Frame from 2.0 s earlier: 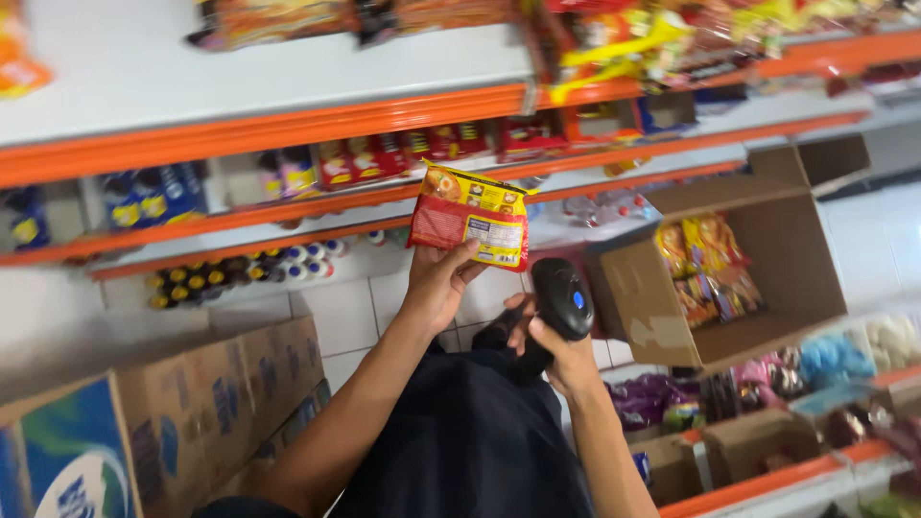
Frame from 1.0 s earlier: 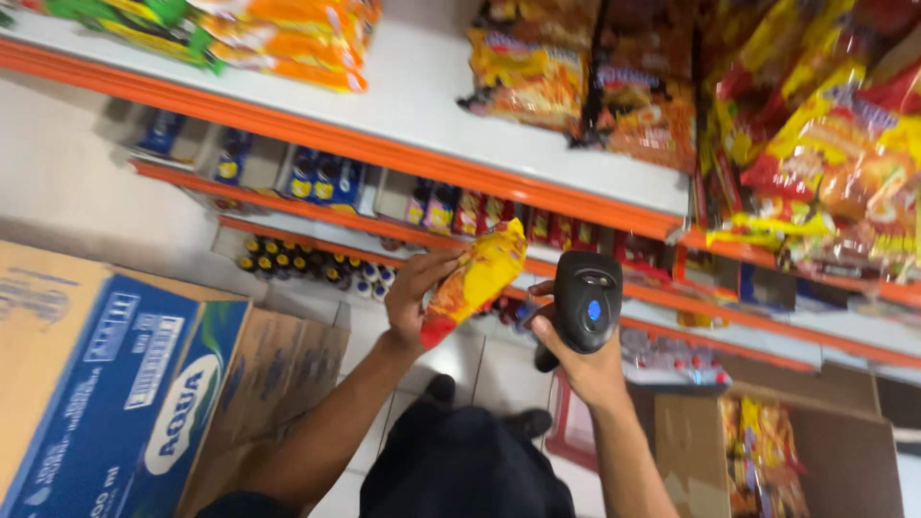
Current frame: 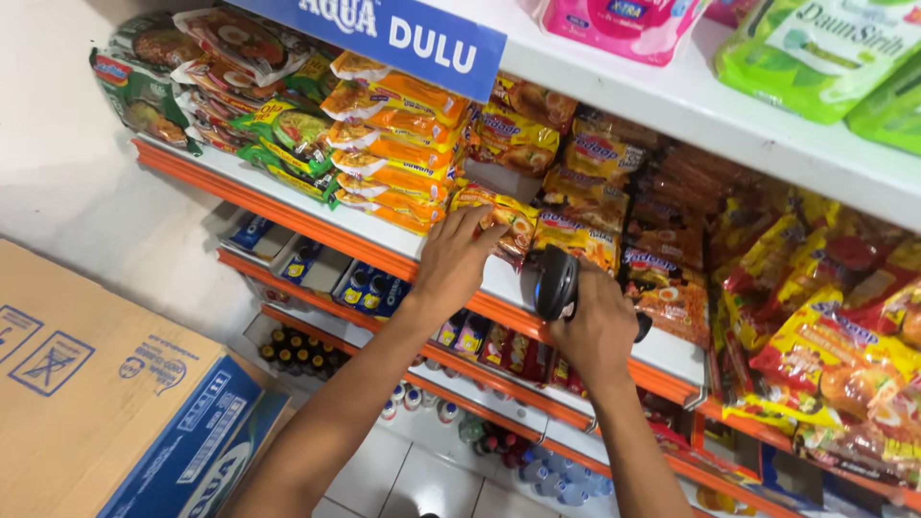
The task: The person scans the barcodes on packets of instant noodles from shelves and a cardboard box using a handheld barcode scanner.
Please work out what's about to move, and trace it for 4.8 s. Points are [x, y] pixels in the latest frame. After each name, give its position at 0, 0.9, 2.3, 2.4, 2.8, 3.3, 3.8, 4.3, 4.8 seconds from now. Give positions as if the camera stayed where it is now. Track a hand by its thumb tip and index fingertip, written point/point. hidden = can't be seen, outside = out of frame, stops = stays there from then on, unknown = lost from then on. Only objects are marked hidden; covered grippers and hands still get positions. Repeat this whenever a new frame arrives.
black handheld barcode scanner: [557, 283] [556, 290] outside outside outside outside outside outside outside
yellow and red noodle packet: [497, 220] [496, 183] hidden hidden hidden hidden hidden hidden hidden
left hand: [486, 251]/[503, 228] [517, 234]/[512, 199] outside outside outside outside outside outside outside
right hand: [562, 301]/[576, 268] [552, 297]/[579, 266] outside outside outside outside outside outside outside

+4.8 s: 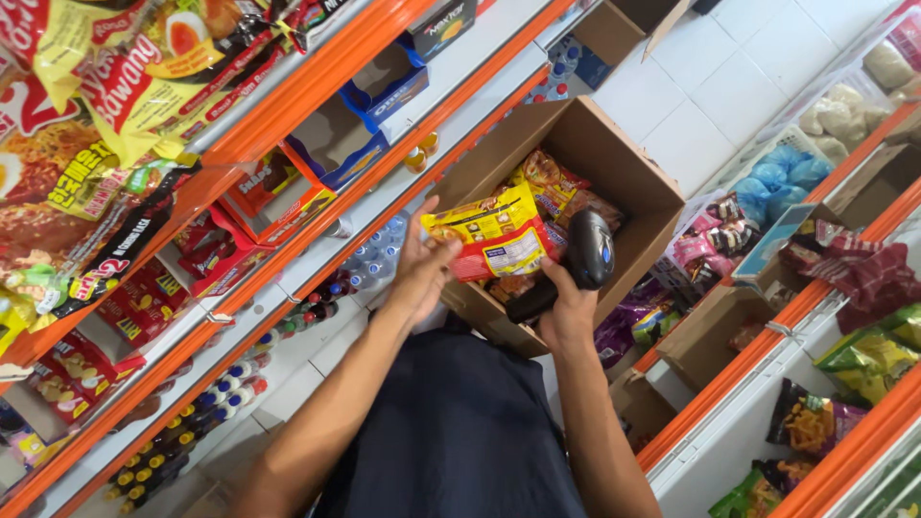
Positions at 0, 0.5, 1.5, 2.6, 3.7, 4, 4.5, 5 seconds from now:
black handheld barcode scanner: [589, 249] [556, 257] [411, 329] [217, 443] outside outside outside outside
yellow and red noodle packet: [486, 235] [443, 245] [273, 318] outside outside outside outside outside
left hand: [458, 242]/[440, 204] [408, 258]/[413, 239] [314, 336]/[304, 306] [148, 491]/[100, 461] outside outside outside outside
right hand: [541, 263]/[555, 252] [503, 275]/[518, 261] [394, 355]/[388, 335] [202, 486]/[202, 460] outside outside outside outside

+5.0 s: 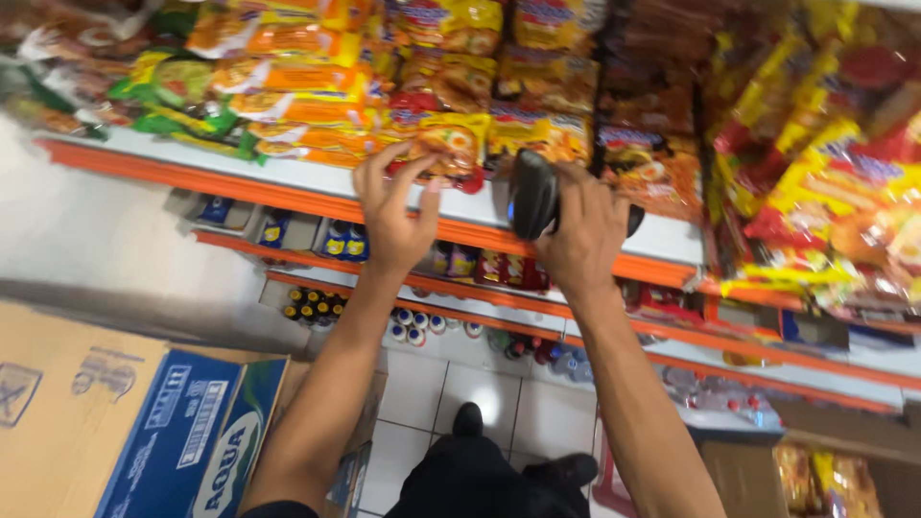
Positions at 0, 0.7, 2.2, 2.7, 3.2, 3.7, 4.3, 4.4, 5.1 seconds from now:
black handheld barcode scanner: [531, 196] [717, 514] [777, 480] [813, 515] outside outside [759, 505] [742, 501] [699, 477]
yellow and red noodle packet: [437, 147] hidden hidden hidden hidden hidden [410, 180] stops
yellow and red noodle packet: [845, 483] [845, 483] [845, 483] [846, 488] outside outside [702, 454] [672, 440] [602, 402]
left hand: [444, 187]/[433, 159] [704, 491]/[715, 484] [729, 495]/[770, 451] [735, 499]/[773, 452] [780, 503]/[834, 469] [755, 511]/[770, 475] [650, 455]/[646, 425] [627, 438]/[622, 415] [558, 397]/[571, 397]
right hand: [552, 212]/[559, 175] [695, 501]/[727, 496] [763, 491]/[784, 492] [786, 505]/[790, 507] outside outside [710, 495]/[729, 488] [694, 489]/[719, 476] [651, 451]/[674, 450]

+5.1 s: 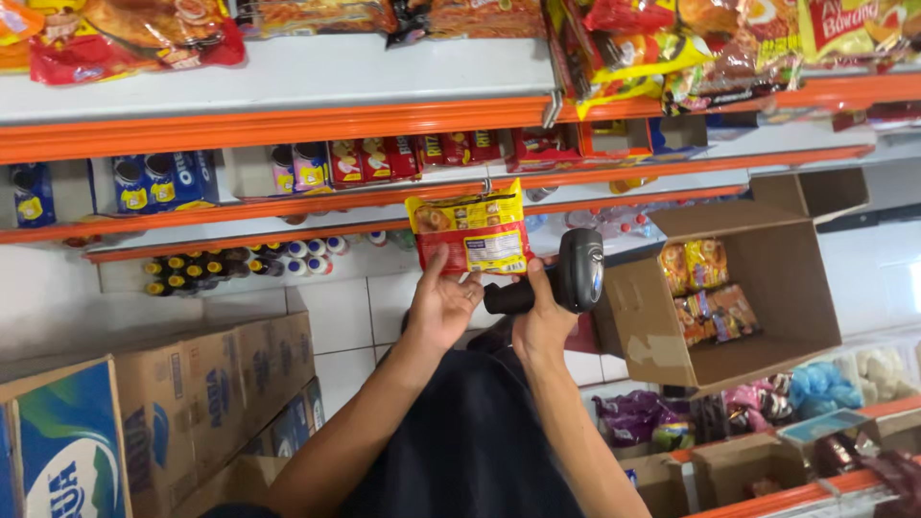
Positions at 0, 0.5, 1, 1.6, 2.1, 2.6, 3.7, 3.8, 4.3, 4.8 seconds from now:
black handheld barcode scanner: [578, 270] [572, 249] [524, 278] [552, 235] [468, 162] [319, 26] [42, 115] [57, 110] [81, 95] [270, 221]
yellow and red noodle packet: [469, 230] [464, 204] [434, 193] [457, 245] [358, 217] outside outside outside outside outside
left hand: [442, 247]/[458, 245] [478, 239]/[478, 217] [452, 230]/[445, 205] [434, 265]/[435, 238] [355, 282]/[333, 247] [119, 88]/[35, 18] [138, 163]/[104, 142] [135, 160]/[96, 133] [144, 152]/[101, 116] [327, 235]/[306, 208]
right hand: [534, 264]/[555, 256] [522, 250]/[536, 245] [498, 296]/[498, 301] [511, 264]/[523, 236] [427, 206]/[444, 149] [287, 80]/[289, 38] [72, 43]/outside [69, 22]/outside outside [356, 191]/[353, 145]

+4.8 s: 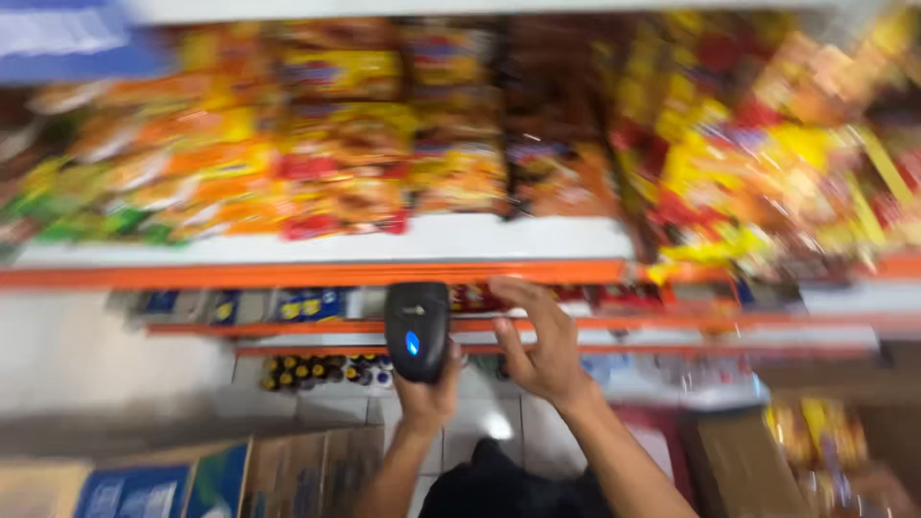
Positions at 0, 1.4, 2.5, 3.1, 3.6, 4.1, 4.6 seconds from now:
black handheld barcode scanner: [416, 331] [801, 437] [822, 452] outside [824, 495] [837, 465] [712, 408]
yellow and red noodle packet: [786, 428] [786, 428] [801, 436] [879, 510] [805, 507] [733, 461] [607, 405]
left hand: [458, 347]/[442, 323] [774, 487]/[774, 464] [798, 480]/[795, 416] [789, 477]/[803, 419] [789, 513]/[783, 455] [694, 459]/[679, 433] [583, 421]/[573, 403]
right hand: [496, 319]/[499, 285] [783, 439]/[778, 436] [796, 463]/[820, 458] outside outside/[790, 503] [784, 494]/[796, 470] [666, 443]/[678, 422]

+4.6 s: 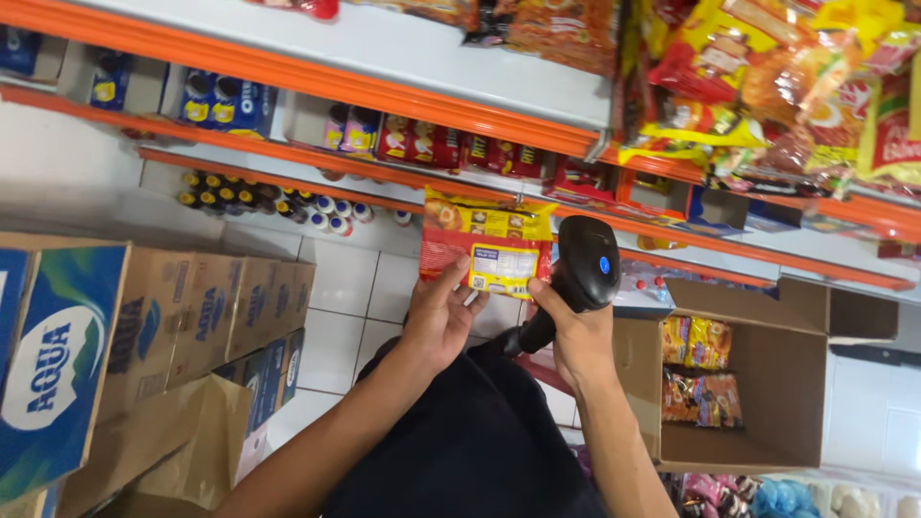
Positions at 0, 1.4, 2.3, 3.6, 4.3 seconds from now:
black handheld barcode scanner: [587, 263] [479, 294] [498, 242] [482, 223] outside
yellow and red noodle packet: [486, 242] [382, 199] [401, 225] [350, 189] [291, 16]
left hand: [462, 258]/[463, 247] [390, 231]/[378, 200] [394, 254]/[392, 223] [368, 225]/[330, 177] [296, 97]/[244, 27]
right hand: [533, 289]/[552, 273] [450, 326]/[450, 322] [439, 268]/[461, 253] [437, 258]/[446, 240] [379, 38]/outside

